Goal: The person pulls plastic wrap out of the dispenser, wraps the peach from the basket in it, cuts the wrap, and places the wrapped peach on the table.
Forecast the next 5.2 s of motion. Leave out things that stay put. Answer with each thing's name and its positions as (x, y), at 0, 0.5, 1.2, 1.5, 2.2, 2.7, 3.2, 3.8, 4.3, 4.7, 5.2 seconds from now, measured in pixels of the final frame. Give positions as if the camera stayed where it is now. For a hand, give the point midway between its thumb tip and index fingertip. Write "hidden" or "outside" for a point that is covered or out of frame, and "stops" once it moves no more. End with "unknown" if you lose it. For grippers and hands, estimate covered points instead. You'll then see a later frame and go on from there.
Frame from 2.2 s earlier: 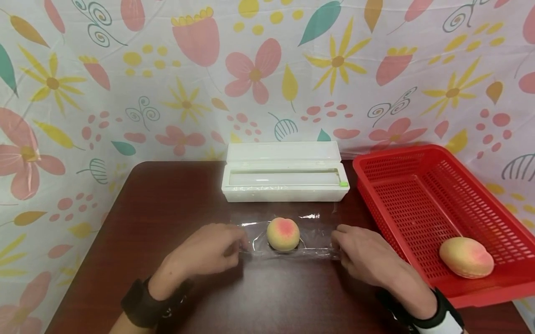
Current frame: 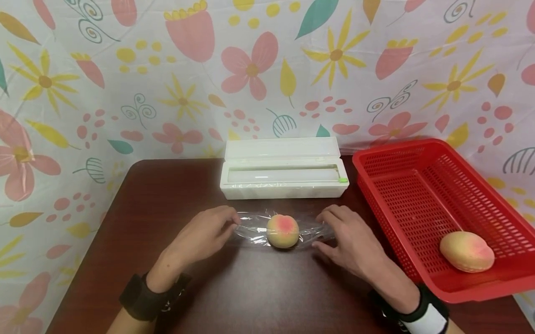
round yellow-pink peach: (283, 231) (283, 231) (282, 226) (282, 222) (281, 211) (281, 211) (281, 208) stops
clear plastic wrap sheet: (283, 229) (279, 229) (282, 221) (282, 219) (282, 212) (281, 210) (281, 203) (280, 199) (280, 196) stops
left hand: (244, 226) (245, 226) (243, 222) (241, 216) (235, 203) (233, 198) (231, 193) (231, 183) (232, 178) stops
right hand: (325, 232) (324, 228) (338, 210) (342, 206) (345, 201) (344, 197) (345, 191) (343, 183) (341, 176) stops

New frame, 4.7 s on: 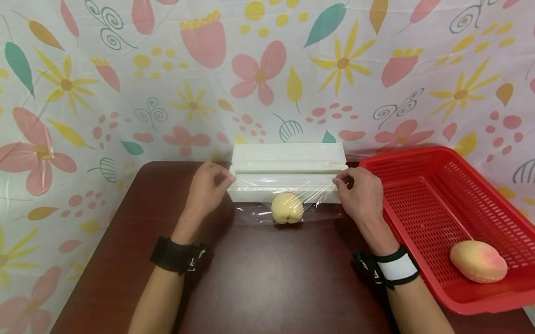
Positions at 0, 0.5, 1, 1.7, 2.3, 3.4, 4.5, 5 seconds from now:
right hand: (346, 178) (344, 179) (344, 179) (345, 179) (345, 178) (339, 181) (330, 186) (329, 186)

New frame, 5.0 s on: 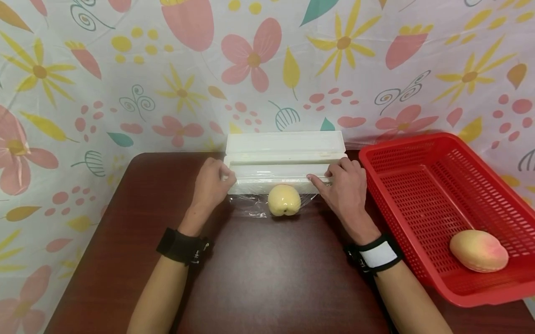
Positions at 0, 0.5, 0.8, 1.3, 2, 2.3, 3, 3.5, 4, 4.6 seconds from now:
left hand: (238, 176) (243, 173) (241, 178) (243, 181) (247, 176) (247, 176) (247, 175) (258, 178) (263, 178) (271, 179)
right hand: (328, 177) (326, 174) (324, 178) (321, 176) (319, 177) (319, 176) (319, 175) (319, 175) (318, 176) (307, 182)

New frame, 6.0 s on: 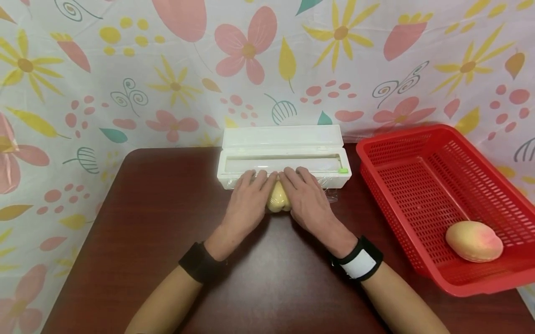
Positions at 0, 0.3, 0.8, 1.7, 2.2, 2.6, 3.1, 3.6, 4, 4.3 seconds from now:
left hand: (276, 182) (275, 181) (272, 184) (261, 183) (262, 183) (260, 184) (258, 183) (254, 182) stops
right hand: (294, 187) (291, 188) (294, 189) (303, 184) (307, 184) (311, 182) (312, 182) (315, 183) (318, 182) (320, 181)

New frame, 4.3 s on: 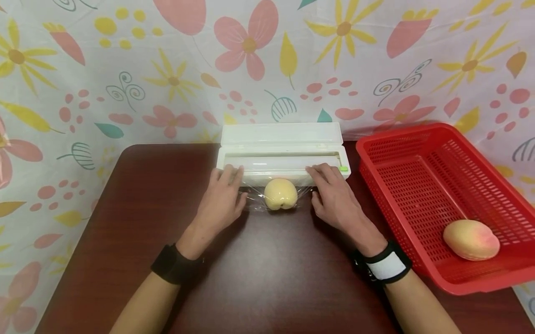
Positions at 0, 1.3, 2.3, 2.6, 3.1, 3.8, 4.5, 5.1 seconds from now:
right hand: (319, 179) (323, 177) (323, 177) (333, 165) (340, 164) (339, 169) (340, 167) (346, 167)

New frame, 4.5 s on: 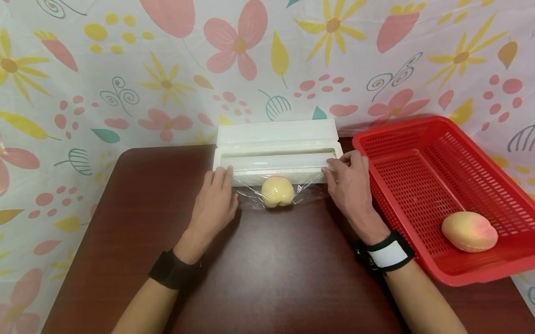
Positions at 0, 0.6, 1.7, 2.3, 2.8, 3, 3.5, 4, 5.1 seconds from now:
small green slide cutter: hidden (337, 167) (336, 165) (333, 165) (329, 165) (329, 166) (327, 166) stops
right hand: (335, 164) (341, 164) (347, 166) (347, 166) (344, 166) (345, 167) (338, 165) stops

